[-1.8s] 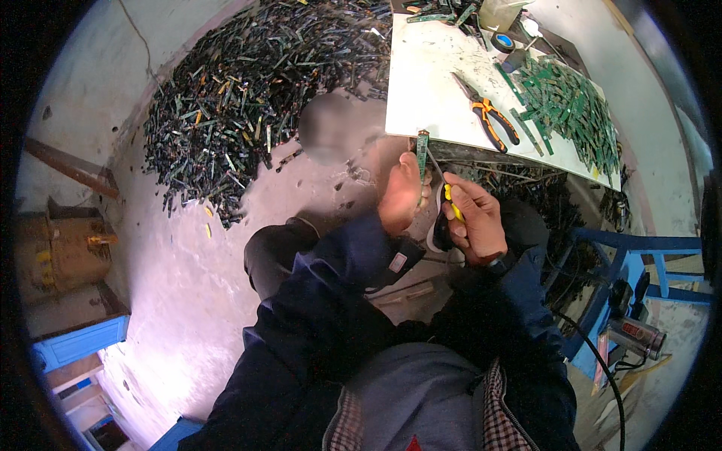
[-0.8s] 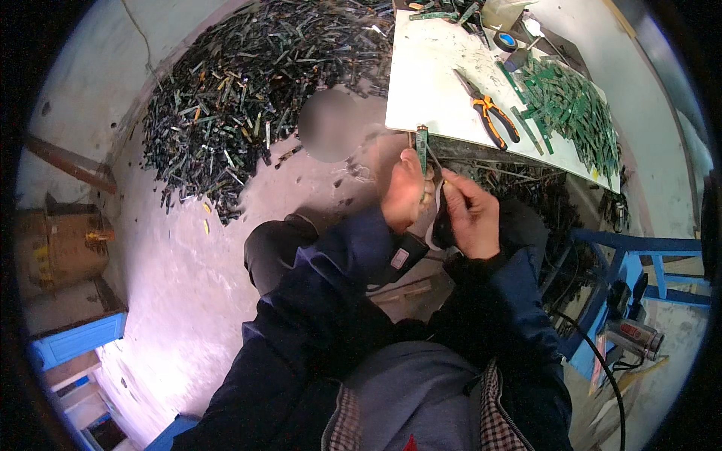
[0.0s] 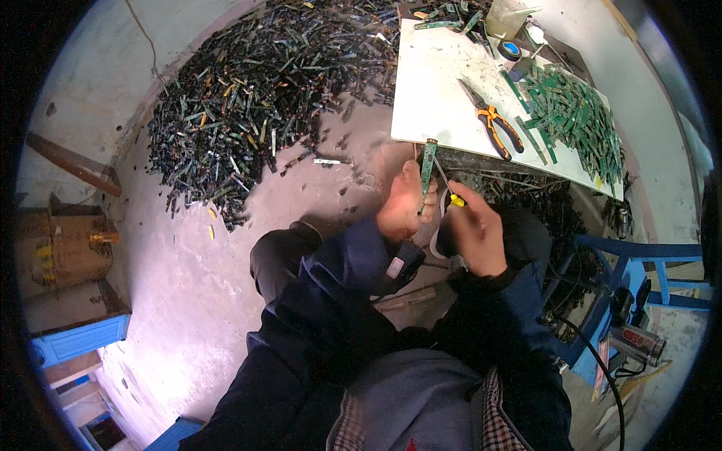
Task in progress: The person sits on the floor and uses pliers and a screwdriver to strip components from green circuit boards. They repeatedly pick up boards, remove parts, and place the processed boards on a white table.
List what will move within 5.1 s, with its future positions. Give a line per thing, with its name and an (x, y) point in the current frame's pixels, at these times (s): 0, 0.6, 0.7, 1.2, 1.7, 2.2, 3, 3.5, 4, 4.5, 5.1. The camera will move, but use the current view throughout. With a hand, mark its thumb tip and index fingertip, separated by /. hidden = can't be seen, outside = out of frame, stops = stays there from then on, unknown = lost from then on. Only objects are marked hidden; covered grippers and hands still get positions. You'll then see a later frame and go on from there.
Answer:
yellow and black screwdriver: (452, 195) (442, 194) (443, 198) (446, 197) (440, 184) (454, 201) (456, 196) (451, 201) stops
left hand: (407, 148)/(426, 186) (403, 151)/(414, 187) (402, 150)/(413, 185) (406, 153)/(421, 187) (406, 152)/(428, 181) (410, 159)/(423, 190) (415, 160)/(420, 190) (412, 156)/(422, 188) (416, 166)/(425, 189) (422, 168)/(425, 190) (423, 170)/(426, 190)
right hand: (451, 209)/(453, 181) (449, 216)/(448, 192) (447, 217)/(444, 194) (448, 204)/(443, 189) (443, 211)/(442, 182) (465, 201)/(452, 185) (461, 206)/(455, 186) (462, 200)/(449, 191) (464, 203)/(451, 194) (459, 204)/(446, 194) (458, 204)/(445, 192)

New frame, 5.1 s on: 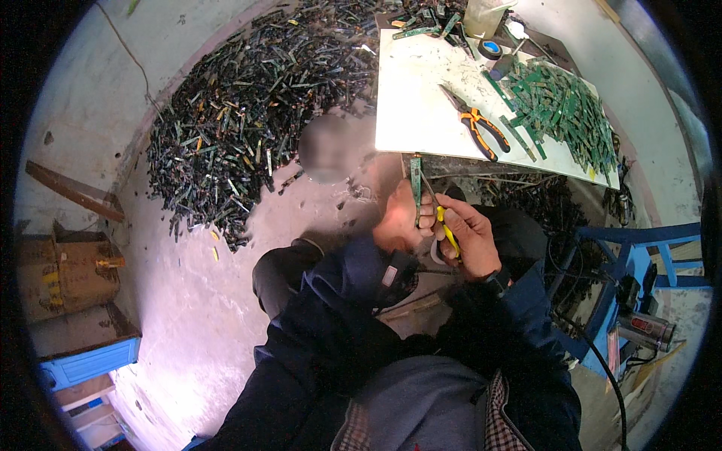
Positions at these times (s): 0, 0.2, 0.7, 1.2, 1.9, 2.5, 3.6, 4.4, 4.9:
narrow green circuit board: (416, 186) (417, 186) (415, 184) (417, 181) (419, 183) (421, 184) (425, 188) (371, 170) (385, 183)
yellow and black screwdriver: (441, 214) (441, 215) (439, 213) (442, 208) (448, 205) (453, 203) (453, 203) (447, 210) (480, 88)
left hand: (414, 180)/(418, 200) (398, 163)/(417, 202) (398, 163)/(418, 200) (403, 172)/(429, 196) (403, 174)/(421, 199) (407, 177)/(422, 195) (411, 172)/(429, 197) (348, 159)/(377, 178) (371, 169)/(393, 188)
right hand: (449, 211)/(436, 200) (448, 210)/(435, 200) (447, 211)/(435, 200) (450, 205)/(438, 194) (452, 209)/(445, 191) (460, 202)/(448, 194) (458, 204)/(447, 191) (449, 223)/(443, 200) (484, 99)/(481, 79)

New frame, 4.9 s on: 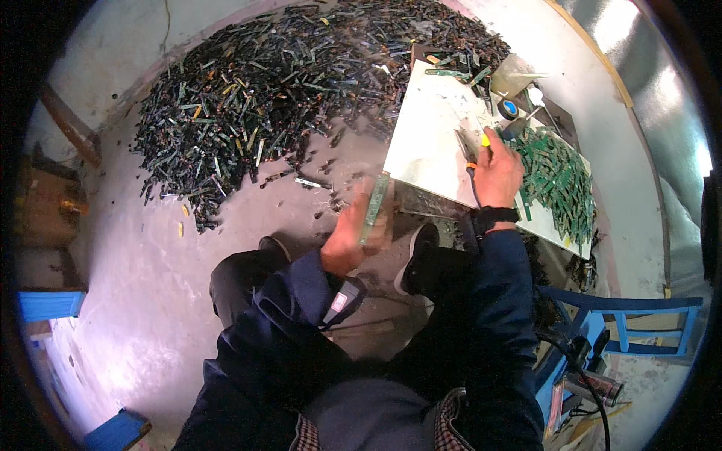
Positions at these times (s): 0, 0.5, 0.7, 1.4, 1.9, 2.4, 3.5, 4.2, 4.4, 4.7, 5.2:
narrow green circuit board: (375, 207) (379, 215) (379, 222) (378, 204) (396, 191) (398, 196) (420, 181) (439, 182) (446, 182) (434, 194) (434, 191)
black plastic strip: hidden hidden hidden (390, 220) (400, 212) (407, 213) (406, 195) (416, 195) stops
left hand: (364, 191)/(381, 214) (370, 194)/(385, 218) (375, 203)/(391, 224) (386, 208)/(395, 226) (394, 201)/(397, 228) (395, 197)/(397, 226) (403, 193)/(402, 224) (401, 193)/(405, 227) (405, 190)/(410, 224) (402, 192)/(408, 226) (405, 191)/(420, 229)
right hand: (485, 151)/(488, 132) (396, 207)/(393, 175) (397, 212)/(390, 185) (404, 201)/(398, 186) (405, 195)/(409, 189) (406, 194)/(405, 180) (413, 188)/(415, 184) (419, 186)/(411, 179) (422, 187)/(415, 179) (422, 194)/(420, 178) (424, 190)/(424, 179)

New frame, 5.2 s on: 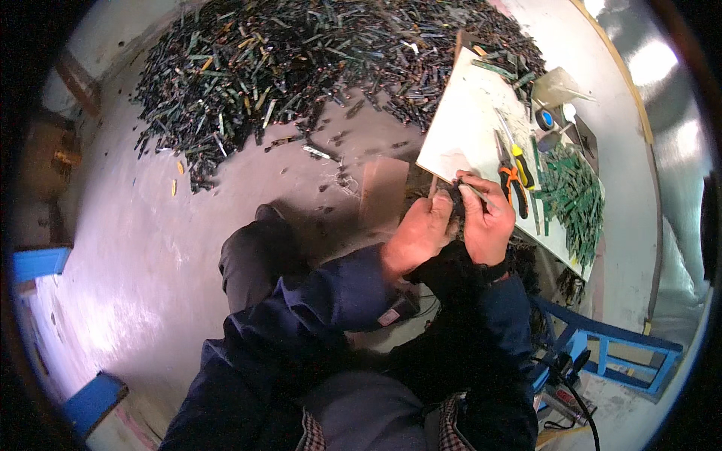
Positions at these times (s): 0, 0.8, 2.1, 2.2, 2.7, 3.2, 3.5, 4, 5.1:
narrow green circuit board: (474, 194) (447, 191) (445, 226) (446, 226) (442, 226) (441, 217) (435, 214) (445, 195) (485, 178)
black plastic strip: (455, 200) hidden (438, 219) (439, 218) (435, 226) (433, 217) (433, 220) (435, 225) (448, 201)
left hand: (446, 189)/(450, 229) (432, 184)/(448, 207) (444, 199)/(451, 214) (446, 201)/(451, 216) (446, 192)/(445, 232) (432, 185)/(439, 227) (435, 191)/(440, 223) (448, 195)/(444, 221) (459, 208)/(448, 238)
right hand: (463, 190)/(465, 179) (470, 187)/(465, 165) (460, 196)/(445, 186) (459, 199)/(446, 189) (454, 201)/(444, 195) (453, 207)/(450, 174) (451, 207)/(451, 181) (456, 194)/(457, 177) (466, 184)/(461, 178)

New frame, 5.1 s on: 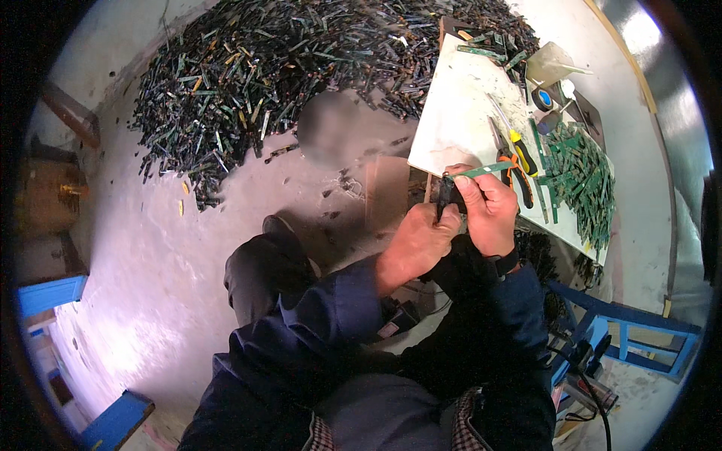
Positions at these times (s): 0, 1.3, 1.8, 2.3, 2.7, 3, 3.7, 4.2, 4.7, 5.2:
narrow green circuit board: (481, 170) (448, 209) (446, 202) (485, 166) (482, 174) (481, 181) (493, 170) (518, 186) (533, 276) (585, 304)
black plastic strip: (444, 198) (434, 194) (432, 195) (442, 196) (439, 192) (438, 192) (445, 202) (456, 217) (482, 292) hidden
left hand: (456, 206)/(449, 238) (450, 199)/(446, 211) (445, 207)/(435, 221) (449, 207)/(434, 227) (446, 200)/(434, 220) (446, 200)/(433, 215) (456, 213)/(444, 240) (467, 219)/(454, 249) (458, 256)/(446, 278) (439, 237)/(426, 259)
right hand: (461, 179)/(456, 173) (456, 201)/(453, 164) (451, 192)/(448, 167) (461, 176)/(455, 172) (456, 181)/(450, 170) (457, 189)/(456, 170) (487, 173)/(471, 169) (511, 184)/(495, 186) (515, 280)/(507, 278) (594, 305)/(584, 291)

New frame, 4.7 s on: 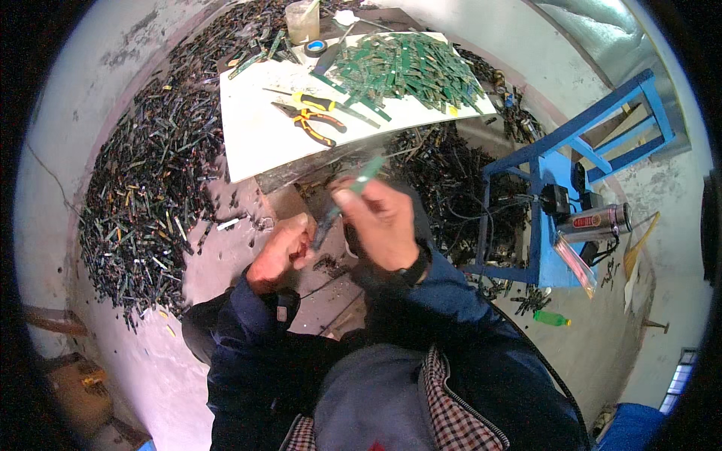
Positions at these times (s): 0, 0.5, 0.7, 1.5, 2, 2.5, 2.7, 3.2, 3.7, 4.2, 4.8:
narrow green circuit board: (364, 177) (489, 154) (453, 149) (308, 202) (291, 191) (257, 184) (263, 171) stops
white toothbrush with green bristles: (310, 8) (310, 8) (310, 8) (310, 8) (310, 8) (310, 8) (310, 8) (317, 8) (317, 17) (326, 22) (288, 134)
left hand: (300, 214)/(314, 236) (284, 212)/(297, 234) (287, 210)/(298, 235) (279, 209)/(300, 238) (286, 205)/(298, 231) (264, 192)/(278, 217) (266, 184)/(280, 208) (262, 182)/(278, 205) (265, 179)/(280, 206) (266, 182)/(280, 204) (261, 178)/(277, 199)
right hand: (345, 194)/(343, 197) (498, 148)/(477, 145) (465, 141)/(441, 140) (323, 209)/(304, 173) (304, 205)/(291, 168) (339, 10)/(357, 3) outside (340, 0)/(346, 2) (337, 25)/(345, 34) (336, 23)/(341, 30) (322, 142)/(328, 157)

